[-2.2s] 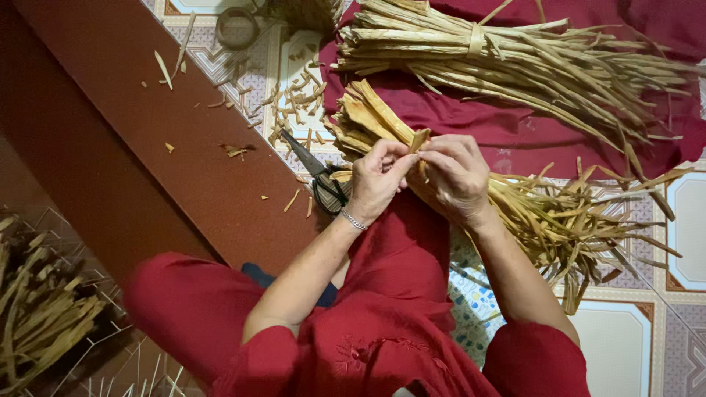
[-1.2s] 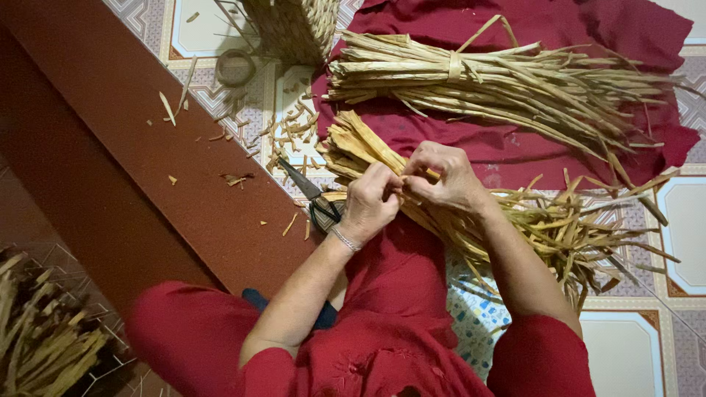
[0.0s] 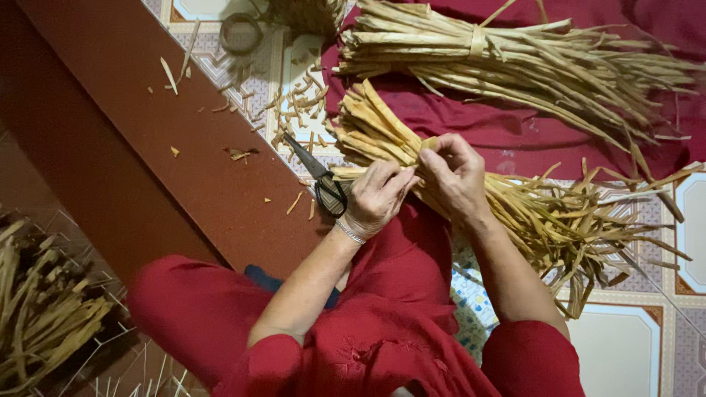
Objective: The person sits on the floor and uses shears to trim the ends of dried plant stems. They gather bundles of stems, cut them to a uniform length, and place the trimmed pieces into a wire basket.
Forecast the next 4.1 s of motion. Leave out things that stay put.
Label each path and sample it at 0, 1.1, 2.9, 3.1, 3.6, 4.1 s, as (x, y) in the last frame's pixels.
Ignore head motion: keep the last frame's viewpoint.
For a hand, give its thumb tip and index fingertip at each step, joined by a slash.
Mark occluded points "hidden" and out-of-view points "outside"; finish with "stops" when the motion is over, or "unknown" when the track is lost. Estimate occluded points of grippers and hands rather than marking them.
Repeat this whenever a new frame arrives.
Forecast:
golden tied bundle of dried stems: (494, 201) (490, 196) (597, 38) (560, 53) (570, 67) (591, 46)
left hand: (414, 180)/(411, 169) (407, 186)/(406, 185) unknown
right hand: (424, 152)/(427, 149) (423, 123)/(430, 125) (642, 83)/outside (555, 125)/(589, 93) (604, 111)/(562, 119) outside

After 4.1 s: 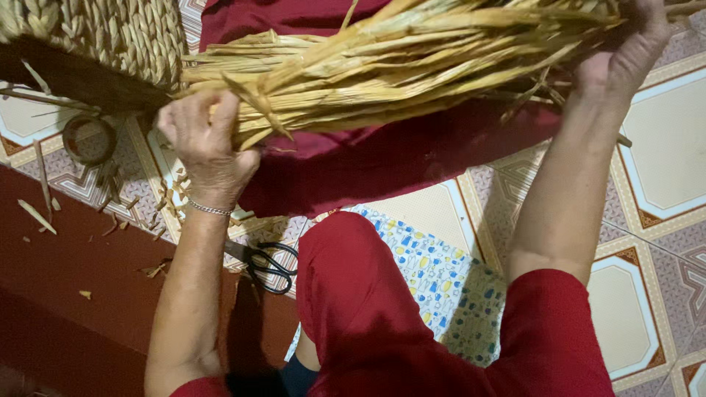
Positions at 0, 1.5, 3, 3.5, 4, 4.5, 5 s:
golden tied bundle of dried stems: (397, 68) (414, 103) (410, 109) (406, 113) (387, 117) (361, 142) (361, 142)
pale tied bundle of dried stems: (265, 57) (265, 57) (265, 57) (265, 57) (265, 57) (364, 68) (360, 85)
left hand: (248, 130)/(236, 102) (303, 155)/(311, 111) (309, 157)/(318, 126) (302, 151)/(323, 117) (303, 159)/(316, 120) (314, 147)/(298, 82) (303, 120)/(309, 93)
right hand: outside (609, 42)/(621, 24) (670, 28)/outside (432, 159)/(437, 90) (569, 78)/(600, 30) (358, 90)/(368, 49) (400, 86)/(400, 73)

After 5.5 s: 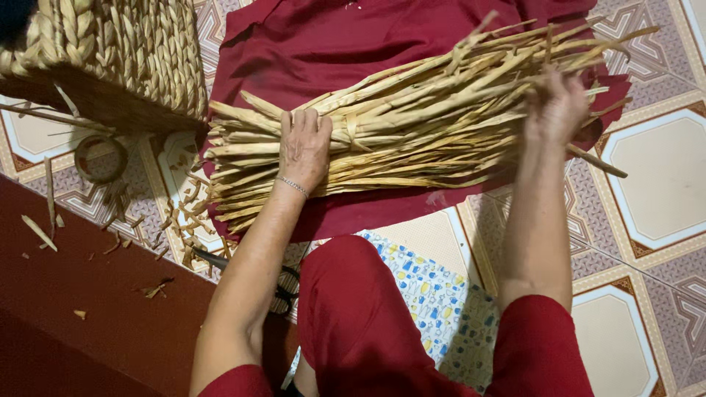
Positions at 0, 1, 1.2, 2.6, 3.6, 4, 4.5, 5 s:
golden tied bundle of dried stems: (392, 165) (392, 165) (392, 165) (378, 174) (412, 147) (407, 150) (406, 143) (405, 126)
pale tied bundle of dried stems: (392, 112) (401, 128) (403, 121) (374, 109) (376, 95) (373, 96) (367, 96) (365, 88)
left hand: (321, 140)/(325, 122) (330, 153)/(336, 124) (328, 149)/(335, 120) (309, 187)/(308, 172) (310, 173)/(309, 104) (305, 172)/(307, 107) stops
right hand: (553, 68)/(561, 64) (499, 95)/(501, 110) (504, 84)/(513, 91) (294, 149)/(275, 112) (614, 139)/(603, 143) (670, 98)/(694, 84) (495, 172)/(470, 181) (492, 121)/(522, 100)

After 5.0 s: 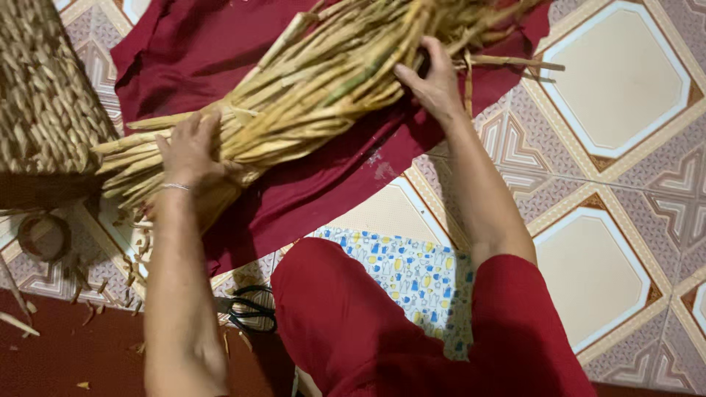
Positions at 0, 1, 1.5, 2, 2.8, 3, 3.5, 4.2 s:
golden tied bundle of dried stems: (325, 101) (329, 103) (332, 123) (332, 123) (287, 124) (280, 133) (242, 199) (206, 250)
pale tied bundle of dried stems: (276, 77) (256, 81) outside stops
crimson cloth: (309, 116) (334, 157) (341, 161) (328, 158) (293, 139) (295, 147) (212, 196) (248, 206)
left hand: (239, 173)/(217, 109) (237, 167)/(206, 103) (267, 235)/(257, 230) (250, 253)/(236, 241) (261, 264)/(259, 257) (268, 259)/(262, 257) (257, 270)/(251, 264) outside
right hand: (398, 68)/(419, 39) (421, 196)/(425, 186) (358, 221)/(350, 207) (349, 225)/(352, 208) (202, 173)/(171, 176) (209, 182)/(171, 180) (242, 246)/(213, 233) (287, 258)/(269, 253)

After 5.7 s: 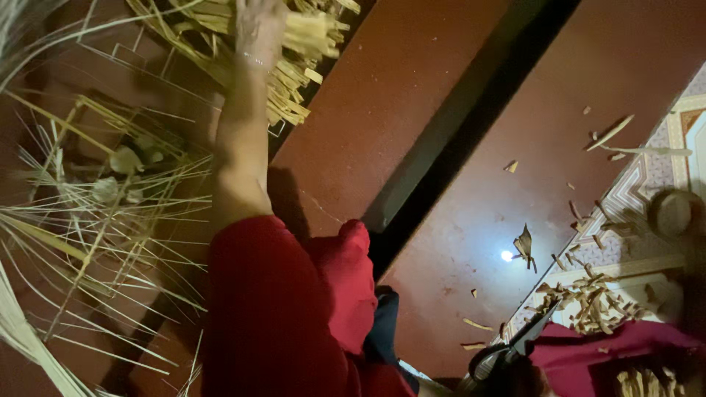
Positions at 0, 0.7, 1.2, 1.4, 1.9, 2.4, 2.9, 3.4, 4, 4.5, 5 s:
handful of loose dried stems: hidden (368, 124) (498, 242) (511, 250) (520, 262) (526, 267) (527, 295) (518, 281) (534, 284) (531, 283) (526, 278)
black shears: (513, 347) (513, 347) (513, 347) (512, 301) (514, 303) (634, 364) outside (691, 387) (620, 363) (600, 348) (672, 396)
right hand: (509, 355)/(528, 350) (506, 357)/(526, 352) (507, 333)/(518, 331) (492, 315)/(502, 308) (486, 314)/(517, 308) (579, 336)/(587, 324) (625, 341)/(667, 340) (614, 339)/(636, 334) (578, 357)/(578, 307) (561, 338)/(550, 305) (617, 359)/(623, 336)

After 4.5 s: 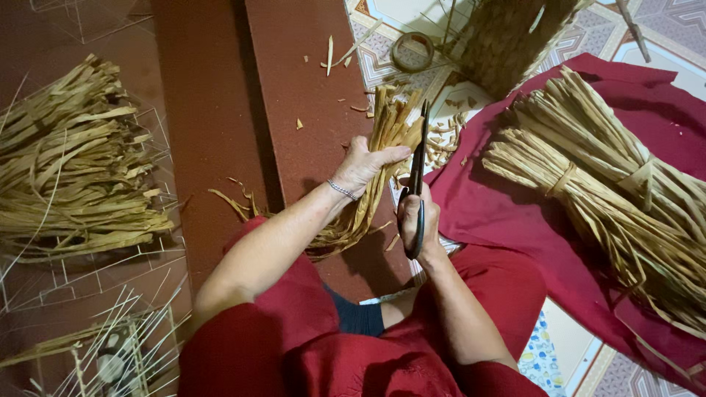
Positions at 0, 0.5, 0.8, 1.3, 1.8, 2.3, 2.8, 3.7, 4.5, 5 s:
handful of loose dried stems: (370, 182) (369, 182) (376, 195) (377, 196) (367, 189) (364, 189) (367, 191) (375, 202) (364, 185) (367, 187)
black shears: (417, 182) (468, 170) (478, 170) (499, 166) (457, 174) (428, 182) (457, 175) (484, 170) (421, 179) (445, 172)
left hand: (406, 152)/(408, 144) (402, 149)/(405, 141) (414, 181)/(419, 162) (415, 183)/(414, 178) (404, 160)/(407, 153) (399, 153)/(399, 149) (405, 163)/(404, 153) (414, 187)/(414, 181) (398, 148)/(399, 146) (404, 158)/(403, 153)
right hand: (412, 198)/(406, 183) (450, 177)/(451, 160) (428, 178)/(458, 156) (443, 176)/(472, 152) (431, 182)/(435, 167) (420, 197)/(412, 174) (440, 184)/(435, 170) (433, 178)/(460, 158) (413, 192)/(407, 170) (436, 187)/(427, 169)

